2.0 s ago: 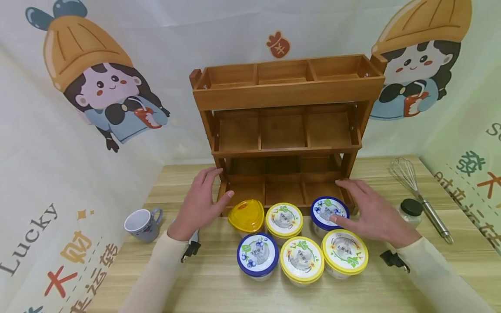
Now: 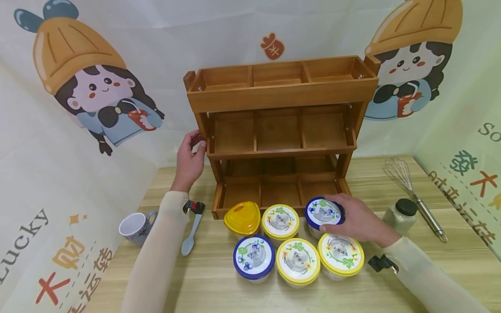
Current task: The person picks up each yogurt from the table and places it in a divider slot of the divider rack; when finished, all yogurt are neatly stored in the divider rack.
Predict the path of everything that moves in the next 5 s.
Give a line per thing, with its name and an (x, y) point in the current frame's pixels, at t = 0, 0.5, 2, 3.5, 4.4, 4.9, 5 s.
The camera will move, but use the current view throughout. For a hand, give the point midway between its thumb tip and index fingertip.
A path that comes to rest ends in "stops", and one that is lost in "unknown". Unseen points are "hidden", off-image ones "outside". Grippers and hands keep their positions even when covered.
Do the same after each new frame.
yogurt cup with blue-rimmed lid: (324, 213) (325, 209) (325, 184) stops
right hand: (312, 208) (314, 205) (315, 179) (328, 199) (330, 238) (334, 246) (334, 245)

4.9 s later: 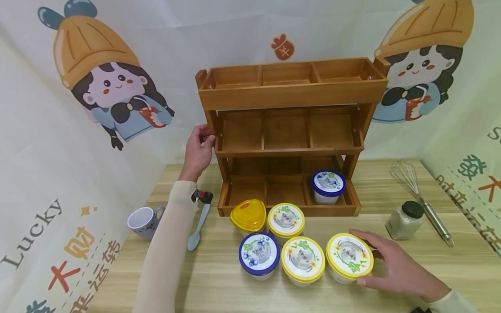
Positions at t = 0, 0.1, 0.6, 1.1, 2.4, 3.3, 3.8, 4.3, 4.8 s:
yogurt cup with yellow-rimmed lid: (349, 257) (349, 256) (348, 229) (334, 206) (297, 177) (286, 183) (287, 184) (292, 183) (292, 183)
right hand: (339, 246) (339, 244) (338, 222) (324, 201) (289, 174) (280, 181) (284, 180) (288, 185) (284, 199)

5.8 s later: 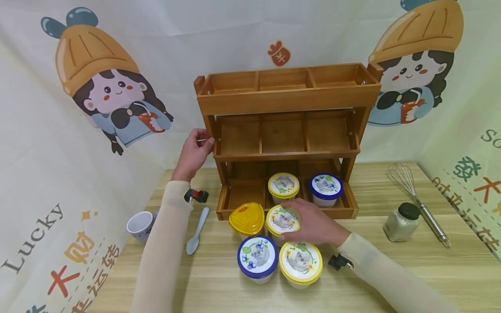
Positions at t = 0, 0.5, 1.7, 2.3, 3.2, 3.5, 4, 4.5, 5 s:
yogurt cup with yellow-rimmed lid: (283, 222) (285, 214) (271, 181) (253, 179) (241, 185) stops
right hand: (273, 216) (276, 208) (264, 176) (248, 176) (238, 180) (237, 182) (238, 179) (241, 178) (253, 183)

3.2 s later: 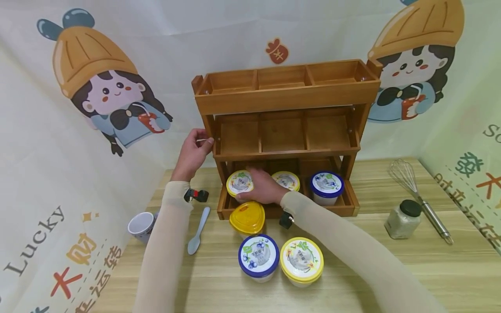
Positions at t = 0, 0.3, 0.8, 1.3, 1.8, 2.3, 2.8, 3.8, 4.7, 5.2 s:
yogurt cup with yellow-rimmed lid: (301, 261) (301, 261) (301, 261) (301, 261) (301, 261) (301, 261) (301, 261) (302, 261) (309, 231) (322, 190)
right hand: (238, 180) (237, 181) (238, 179) (241, 178) (253, 182) (272, 191) (286, 210) (297, 248) (303, 222) (315, 185)

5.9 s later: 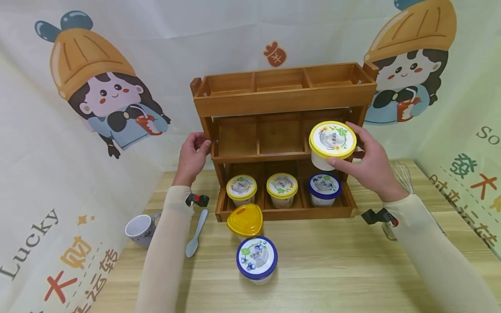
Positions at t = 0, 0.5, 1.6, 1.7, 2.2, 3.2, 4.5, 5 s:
yogurt cup with yellow-rimmed lid: (332, 143) (333, 125) (331, 131) stops
yogurt cup with blue-rimmed lid: (257, 259) (257, 259) (257, 259) (257, 259) (257, 259) (257, 259) (257, 258) (269, 252)
right hand: (325, 142) (324, 125) (331, 139) (333, 140) (329, 164) (282, 206) (254, 247) (265, 241)

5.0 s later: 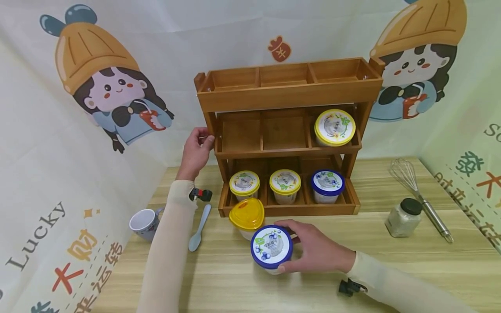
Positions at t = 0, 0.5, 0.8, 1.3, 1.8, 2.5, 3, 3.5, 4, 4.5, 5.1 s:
yogurt cup with blue-rimmed lid: (272, 248) (281, 218) (283, 197) (285, 161) (287, 131) (282, 129) stops
right hand: (268, 237) (277, 211) (280, 192) (283, 160) (284, 133) (279, 131) (281, 134) (288, 141) (282, 168) (260, 190) (247, 206)

